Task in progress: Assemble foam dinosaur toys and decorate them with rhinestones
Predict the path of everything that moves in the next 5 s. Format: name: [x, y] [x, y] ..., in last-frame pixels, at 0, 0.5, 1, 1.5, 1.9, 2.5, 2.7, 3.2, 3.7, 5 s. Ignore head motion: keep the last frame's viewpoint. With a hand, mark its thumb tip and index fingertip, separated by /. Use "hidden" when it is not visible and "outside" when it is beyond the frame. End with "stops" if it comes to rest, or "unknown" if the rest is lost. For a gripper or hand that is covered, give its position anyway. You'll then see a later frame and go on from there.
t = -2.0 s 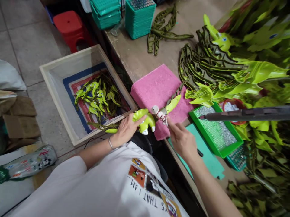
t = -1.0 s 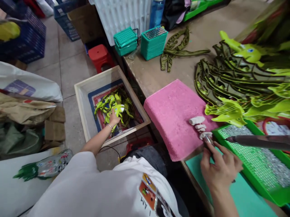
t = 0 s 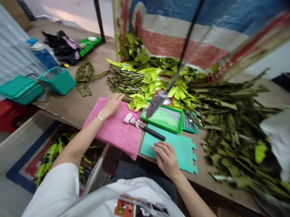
lime dinosaur half-shell with olive curved limb: [132, 101] [123, 101] [149, 141] [155, 141] [157, 141] [157, 141] [157, 142] [155, 143] [154, 144] [158, 143]
left hand: [117, 102]/[122, 96] [118, 96]/[116, 95] [142, 137]/[142, 136] [151, 140]/[150, 140] [152, 138]/[152, 139] [152, 139]/[152, 140] [153, 139]/[153, 139] [149, 143]/[153, 137] [152, 148]/[153, 148] [156, 145]/[167, 138]
right hand: [159, 151]/[153, 148] [163, 139]/[158, 138] [187, 127]/[186, 124] [172, 149]/[175, 145] [180, 137]/[181, 136] [178, 141]/[182, 137] [169, 152]/[172, 148] [166, 150]/[165, 150] [168, 154]/[166, 155] [162, 153]/[164, 143]

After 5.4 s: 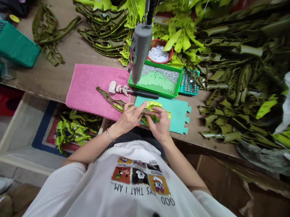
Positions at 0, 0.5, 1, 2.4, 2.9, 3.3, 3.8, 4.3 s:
left hand: [141, 113]/[148, 102] [142, 113]/[149, 102] [142, 114]/[148, 103] [143, 117]/[149, 107] [145, 116]/[154, 107] [145, 117]/[150, 105] [147, 116]/[146, 100] [148, 117]/[145, 98]
right hand: [147, 115]/[151, 110] [147, 115]/[152, 113] [147, 115]/[151, 114] [144, 121]/[147, 112] [150, 120]/[151, 117] [150, 120]/[152, 116] [150, 119]/[151, 115] [151, 118]/[153, 113]

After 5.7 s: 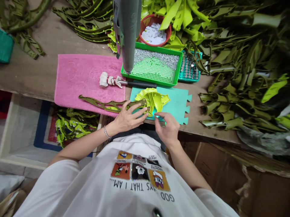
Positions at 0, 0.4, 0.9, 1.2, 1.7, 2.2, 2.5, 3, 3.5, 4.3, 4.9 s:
right hand: [156, 116]/[154, 116] [153, 115]/[152, 114] [155, 114]/[151, 114] [156, 114]/[152, 113] [154, 114]/[151, 113] [152, 114]/[157, 106] [153, 114]/[158, 111] [153, 113]/[160, 114] [154, 114]/[160, 115] [176, 68]/[177, 68] outside

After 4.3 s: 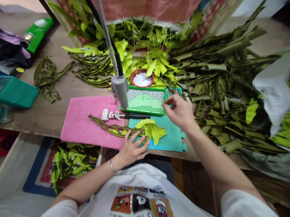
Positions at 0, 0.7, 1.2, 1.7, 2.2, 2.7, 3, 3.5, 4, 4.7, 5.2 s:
lime dinosaur half-shell with olive curved limb: [139, 131] [140, 131] [139, 132] [132, 134] [131, 133] [112, 131] [110, 130] [110, 128] [109, 127] [120, 126] [123, 127]
lime dinosaur head shell with blue eye: hidden [172, 52] [134, 125] [148, 133] [152, 129] [145, 132] [145, 131] [145, 131] [146, 129] [136, 127] [150, 131]
left hand: [146, 152]/[149, 143] [147, 153]/[149, 144] [148, 156]/[150, 145] [147, 155]/[149, 144] [146, 152]/[149, 144] [137, 146]/[140, 138] [136, 137]/[136, 128] [136, 136]/[136, 129] [131, 133]/[136, 127] [118, 131]/[118, 118] [111, 132]/[115, 125]
right hand: [163, 105]/[164, 104] [189, 38]/[182, 40] [130, 132]/[114, 123] [157, 131]/[150, 121] [172, 138]/[168, 132] [164, 135]/[160, 130] [164, 134]/[160, 129] [163, 136]/[161, 129] [163, 127]/[162, 128] [150, 135]/[146, 129] [115, 134]/[112, 130]

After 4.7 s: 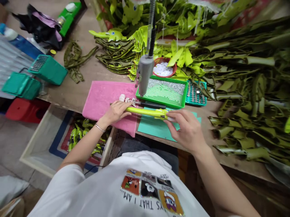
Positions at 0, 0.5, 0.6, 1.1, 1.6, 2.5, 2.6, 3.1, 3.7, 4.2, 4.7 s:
lime dinosaur half-shell with olive curved limb: [136, 108] [138, 111] [137, 113] [128, 113] [131, 112] [131, 112] [132, 112] [131, 111] [129, 112] [129, 112] [124, 105]
lime dinosaur head shell with blue eye: [152, 112] [165, 118] [160, 118] [158, 121] [160, 120] [162, 120] [162, 120] [162, 120] [160, 122] [160, 124] [155, 120]
long olive curved limb with cutouts: hidden hidden hidden hidden [218, 98] [259, 105] [269, 106] [214, 118] [207, 127] [202, 128] [200, 125]
left hand: [132, 113]/[134, 102] [126, 114]/[130, 109] [123, 116]/[128, 112] [160, 136]/[158, 110] [159, 134]/[161, 112] [162, 134]/[165, 113] [162, 134]/[165, 113] [162, 133]/[165, 115] [160, 135]/[164, 119] [161, 135]/[162, 116] [154, 135]/[147, 126]
right hand: [165, 120]/[163, 114] [130, 116]/[128, 112] [130, 122]/[125, 117] [175, 110]/[173, 111] [199, 95]/[204, 88] unknown

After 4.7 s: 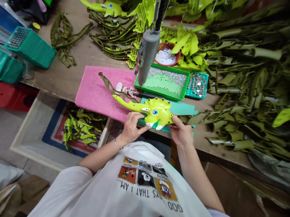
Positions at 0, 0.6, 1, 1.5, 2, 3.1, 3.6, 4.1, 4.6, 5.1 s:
lime dinosaur half-shell with olive curved limb: [121, 95] [119, 98] [124, 91] [124, 94] [122, 95] [116, 97] [116, 96] [116, 96] [111, 92] [113, 88]
lime dinosaur head shell with blue eye: [153, 112] [150, 113] [146, 106] [140, 105] [138, 104] [136, 106] [135, 106] [135, 105] [132, 108] [126, 103]
long olive curved limb with cutouts: [198, 118] [195, 119] [191, 116] [189, 117] [183, 114] [186, 114] [184, 114] [185, 115] [188, 116] [170, 115]
short olive cover piece: hidden hidden hidden hidden [231, 115] [159, 111] [159, 115] [157, 115] [156, 115] [154, 115]
left hand: [151, 127]/[144, 118] [152, 128]/[143, 119] [144, 119]/[139, 110] [160, 116]/[171, 109] [157, 118]/[168, 106] [149, 119]/[152, 104] [148, 119]/[152, 104] [149, 119]/[150, 106] [153, 119]/[158, 107] [147, 115]/[153, 110]
right hand: [172, 116]/[174, 114] [170, 117]/[171, 115] [164, 112]/[166, 112] [192, 122]/[188, 121] [231, 119]/[224, 108] [156, 114]/[154, 112] [161, 120]/[156, 123] [155, 119]/[154, 112] [152, 121]/[156, 119] [285, 99]/outside

